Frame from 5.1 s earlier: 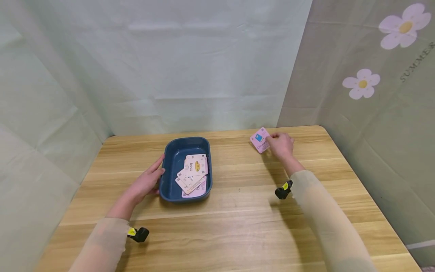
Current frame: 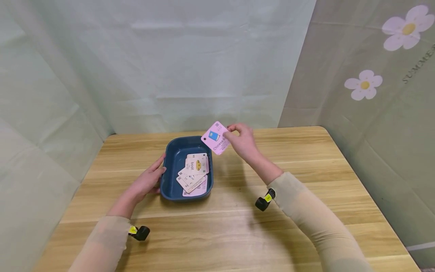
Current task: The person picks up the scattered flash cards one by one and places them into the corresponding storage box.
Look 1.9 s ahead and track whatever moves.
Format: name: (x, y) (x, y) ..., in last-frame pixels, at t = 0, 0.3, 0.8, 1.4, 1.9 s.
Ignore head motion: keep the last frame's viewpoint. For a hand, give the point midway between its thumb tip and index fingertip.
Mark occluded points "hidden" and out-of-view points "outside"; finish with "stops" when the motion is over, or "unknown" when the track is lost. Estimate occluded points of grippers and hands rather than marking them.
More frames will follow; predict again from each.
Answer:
pink flash card with blue picture: (217, 138) (212, 140) (205, 142) (198, 146) (195, 155)
right hand: (218, 134) (213, 135) (207, 138) (200, 142) (195, 150)

